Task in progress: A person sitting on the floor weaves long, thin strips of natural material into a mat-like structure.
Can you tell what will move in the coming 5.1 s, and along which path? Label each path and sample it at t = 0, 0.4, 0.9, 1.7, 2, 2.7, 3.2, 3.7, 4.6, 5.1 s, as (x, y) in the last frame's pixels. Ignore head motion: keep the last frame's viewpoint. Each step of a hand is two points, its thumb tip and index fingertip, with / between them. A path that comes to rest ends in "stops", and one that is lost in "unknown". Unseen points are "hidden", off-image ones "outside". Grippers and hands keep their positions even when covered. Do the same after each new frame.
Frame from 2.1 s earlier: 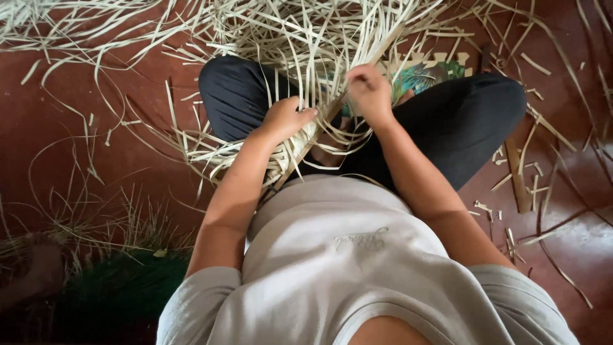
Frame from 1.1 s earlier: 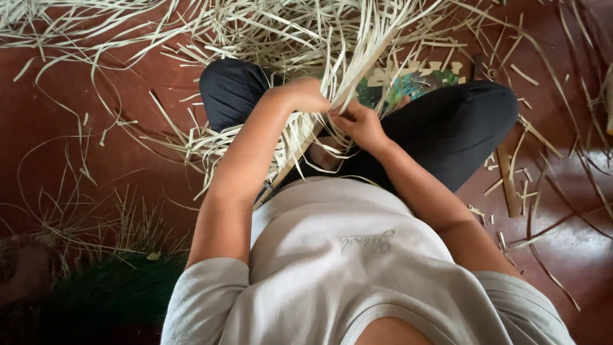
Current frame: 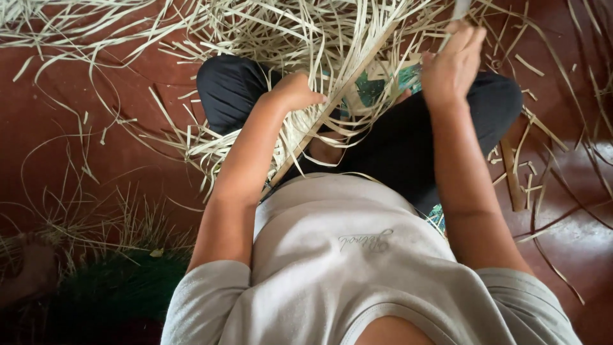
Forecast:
left hand: (321, 101)/(305, 93) (316, 98)/(313, 88) (318, 96)/(320, 75) (340, 150)/(346, 149) (337, 117)/(336, 114) (312, 84)/(294, 87) (329, 118)/(327, 115) (303, 95)/(302, 91) (303, 102)/(290, 105) (292, 104)/(285, 102)
right hand: (441, 50)/(454, 25) (336, 95)/(337, 91) (330, 98)/(333, 98) (314, 106)/(318, 105) (253, 102)/(242, 95) (324, 85)/(330, 80) (276, 103)/(265, 100) (321, 64)/(317, 68) (333, 100)/(337, 100) (331, 100)/(334, 98)

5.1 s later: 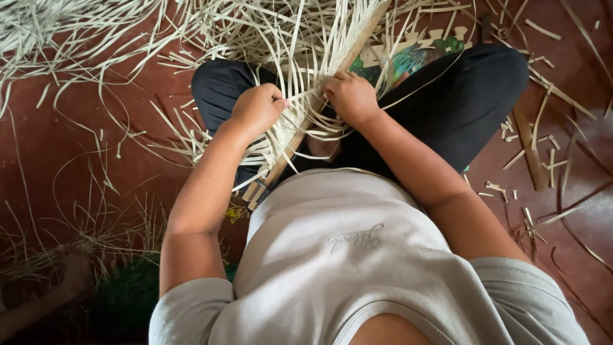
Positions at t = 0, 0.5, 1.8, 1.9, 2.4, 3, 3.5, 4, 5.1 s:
left hand: (286, 105)/(279, 104) (282, 103)/(282, 106) (292, 102)/(294, 107) (294, 102)/(295, 110) (295, 105)/(296, 108) (298, 106)/(295, 106) (300, 107)/(296, 107) (300, 105)/(294, 105) (304, 103)/(295, 105)
right hand: (328, 95)/(330, 93) (320, 95)/(319, 90) (296, 124)/(297, 120) (296, 124)/(297, 119) (309, 122)/(313, 117) (338, 25)/(333, 27) (306, 88)/(312, 90) (301, 125)/(306, 119) (336, 5)/(329, 13)

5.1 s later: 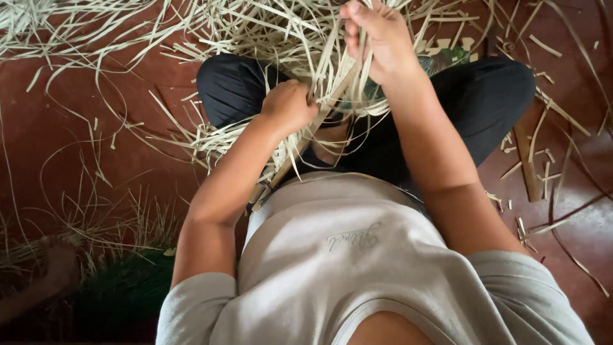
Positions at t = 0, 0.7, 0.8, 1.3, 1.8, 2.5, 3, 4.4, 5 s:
left hand: (310, 103)/(301, 104) (310, 104)/(301, 108) (311, 98)/(303, 106) (309, 96)/(303, 97) (318, 96)/(305, 103) (313, 106)/(311, 110) (314, 96)/(299, 106) (319, 99)/(305, 97) (320, 92)/(311, 94)
right hand: (354, 7)/(346, 14) (322, 80)/(330, 89) (322, 105)/(333, 108) (345, 85)/(344, 77) (316, 111)/(324, 121) (367, 12)/(364, 13) (323, 112)/(329, 107) (332, 91)/(333, 91) (330, 81)/(337, 85)

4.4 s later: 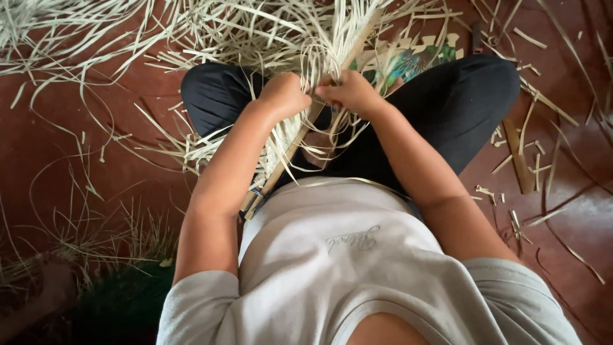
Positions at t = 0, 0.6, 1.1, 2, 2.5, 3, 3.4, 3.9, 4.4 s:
left hand: (307, 100)/(293, 99) (308, 93)/(299, 96) (312, 95)/(301, 99) (304, 97)/(294, 97) (306, 94)/(295, 96) (304, 95)/(299, 90) (308, 81)/(301, 84) outside (225, 90)/(204, 67)
right hand: (319, 92)/(320, 92) (316, 82)/(323, 86) (322, 87)/(322, 96) (322, 93)/(323, 95) (317, 108)/(322, 106) (357, 48)/(392, 2) (323, 96)/(332, 92) (332, 164)/(338, 158) (328, 92)/(325, 92)

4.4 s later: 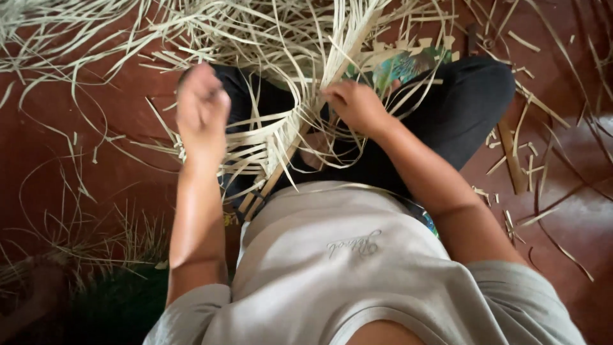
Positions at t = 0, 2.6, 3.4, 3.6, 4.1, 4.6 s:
right hand: (327, 95)/(324, 95) (313, 88)/(313, 83) (310, 89)/(317, 81) (309, 88)/(316, 82) (310, 90)/(312, 82) (310, 95)/(316, 88)

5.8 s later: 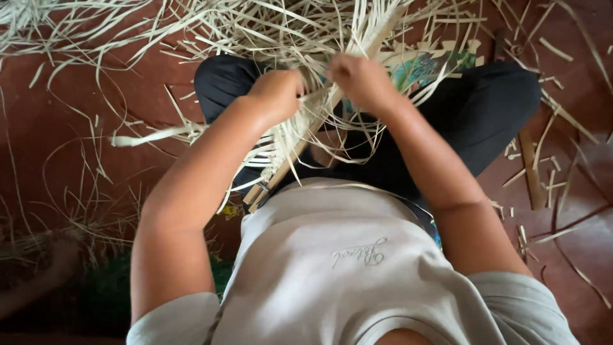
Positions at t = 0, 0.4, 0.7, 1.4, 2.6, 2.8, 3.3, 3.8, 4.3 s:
right hand: (329, 69)/(333, 75) (328, 106)/(333, 102) (329, 103)/(332, 99) (319, 81)/(323, 87) (304, 123)/(311, 118) (301, 126)/(308, 122) (323, 97)/(322, 96) (314, 71)/(315, 80) (309, 84)/(315, 98)

